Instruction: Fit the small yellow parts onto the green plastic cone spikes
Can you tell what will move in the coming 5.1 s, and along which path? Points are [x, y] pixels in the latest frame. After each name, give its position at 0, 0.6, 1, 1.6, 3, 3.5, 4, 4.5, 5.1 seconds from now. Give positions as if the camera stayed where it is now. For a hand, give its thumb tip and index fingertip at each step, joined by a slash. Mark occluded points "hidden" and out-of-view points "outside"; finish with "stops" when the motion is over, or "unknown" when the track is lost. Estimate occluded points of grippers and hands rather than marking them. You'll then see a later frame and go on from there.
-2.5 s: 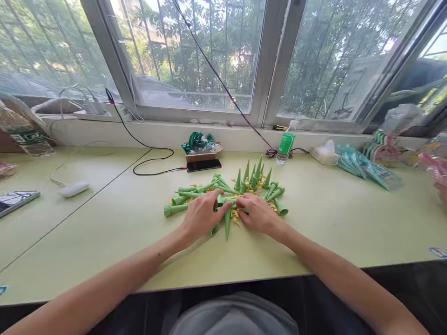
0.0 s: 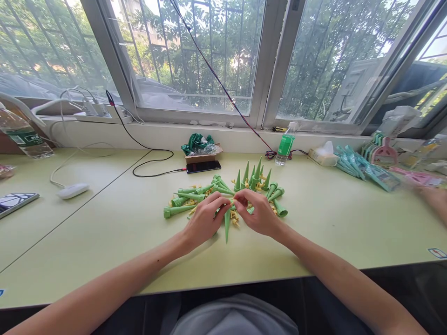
green plastic cone spike: [227, 224] [227, 224] [227, 224] [227, 224] [227, 204] stops
left hand: [228, 204]/[230, 208] [226, 202]/[230, 205] [227, 203]/[231, 201] [229, 206]/[229, 203] [224, 190]/[222, 193] [226, 189]/[226, 190] [226, 190]/[227, 192] [233, 202]/[228, 189] [235, 204]/[229, 190]
right hand: [237, 203]/[235, 205] [234, 204]/[235, 206] [236, 201]/[235, 203] [238, 200]/[237, 203] [241, 196]/[238, 196] [238, 199]/[236, 199] stops

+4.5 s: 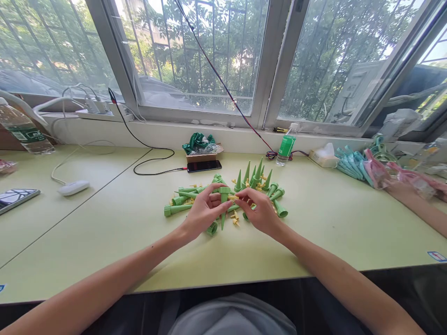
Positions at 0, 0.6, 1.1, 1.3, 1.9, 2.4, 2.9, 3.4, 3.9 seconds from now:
right hand: [236, 200]/[236, 200] [235, 201]/[235, 200] [236, 200]/[238, 208] [235, 202]/[235, 203] [236, 201]/[236, 205] [239, 198]/[244, 212] [239, 197]/[244, 209] [236, 201]/[236, 207] [240, 198]/[245, 214]

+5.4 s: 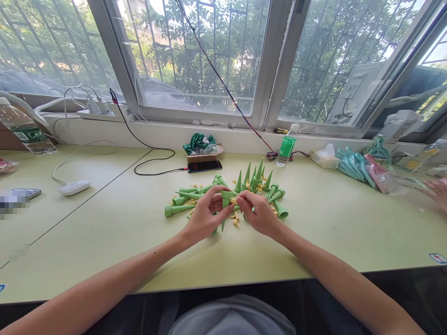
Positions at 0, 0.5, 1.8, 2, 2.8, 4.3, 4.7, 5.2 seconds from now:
green plastic cone spike: [226, 205] [225, 204] [226, 204] [224, 203] [224, 203] [226, 205] [225, 201] [218, 166]
small yellow plastic valve: [235, 200] [234, 200] [235, 200] [234, 200] [233, 199] [235, 197] [233, 186] [231, 174]
left hand: [236, 207]/[231, 194] [235, 206]/[230, 193] [236, 207]/[231, 194] [235, 204]/[229, 192] [236, 204]/[229, 192] [227, 198]/[228, 184] [232, 202]/[232, 194] [230, 170]/[229, 172]
right hand: [238, 199]/[240, 208] [238, 201]/[238, 208] [239, 199]/[244, 211] [236, 203]/[237, 202] [236, 201]/[237, 205] [239, 197]/[245, 207] [238, 197]/[246, 210] [234, 206]/[248, 218]

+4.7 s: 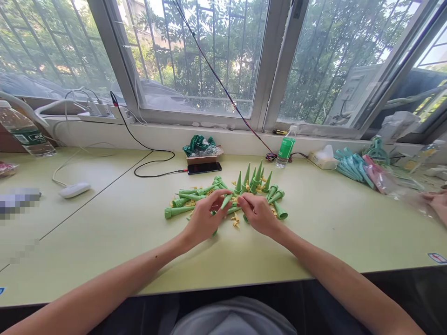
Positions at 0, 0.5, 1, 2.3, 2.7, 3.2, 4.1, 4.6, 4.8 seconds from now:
green plastic cone spike: [226, 202] [219, 168] [237, 161] [241, 168] stops
small yellow plastic valve: [233, 187] [231, 175] hidden hidden hidden hidden hidden hidden hidden
left hand: [232, 204]/[232, 196] [230, 172]/[229, 173] [242, 165]/[236, 172] [245, 174]/[240, 176] [231, 180]/[230, 182] [232, 208]/[228, 209] [230, 203]/[226, 206] [226, 189]/[224, 187] [226, 190]/[225, 179]
right hand: [239, 198]/[246, 211] [234, 208]/[248, 220] [217, 239]/[236, 241] unknown

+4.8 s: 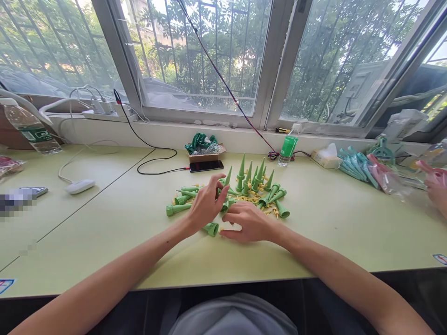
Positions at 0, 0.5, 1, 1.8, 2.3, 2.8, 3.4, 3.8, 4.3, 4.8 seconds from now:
small yellow plastic valve: [221, 233] [223, 222] [226, 217] [226, 217] [226, 217] [226, 217] [226, 217] [226, 217] hidden hidden
left hand: [227, 188]/[226, 177] [226, 191]/[236, 187] [227, 190]/[231, 185] [227, 192]/[227, 175] [228, 193]/[225, 173] [230, 191]/[223, 170] [228, 187]/[224, 178] stops
right hand: [220, 233]/[227, 228] [222, 227]/[224, 225] [233, 204]/[236, 206] [234, 208]/[232, 201] [236, 206]/[238, 210] [235, 216]/[237, 216] [236, 219]/[237, 221] [236, 220]/[234, 221] [236, 218]/[234, 219] [235, 215]/[232, 216]

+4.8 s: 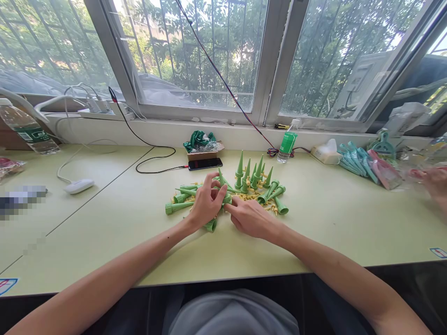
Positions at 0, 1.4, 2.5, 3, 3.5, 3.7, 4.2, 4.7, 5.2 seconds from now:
green plastic cone spike: [222, 180] [224, 180] [225, 183] [224, 185] [227, 188] [228, 187] [229, 190] [224, 184] [228, 187]
small yellow plastic valve: hidden [235, 187] [233, 189] [232, 193] stops
left hand: [228, 187]/[223, 178] [229, 187]/[226, 180] [230, 192]/[228, 181] [228, 192]/[226, 181] [227, 195]/[228, 186] [228, 197]/[229, 186] [228, 197]/[232, 186] [229, 191]/[227, 179] [230, 196]/[229, 185]
right hand: [234, 213]/[231, 213] [240, 190]/[234, 188] [238, 191]/[233, 192] [235, 193]/[232, 194] [235, 195]/[235, 201] [236, 195]/[236, 202] [238, 192]/[242, 204] [233, 195]/[234, 197] [237, 192]/[242, 203]

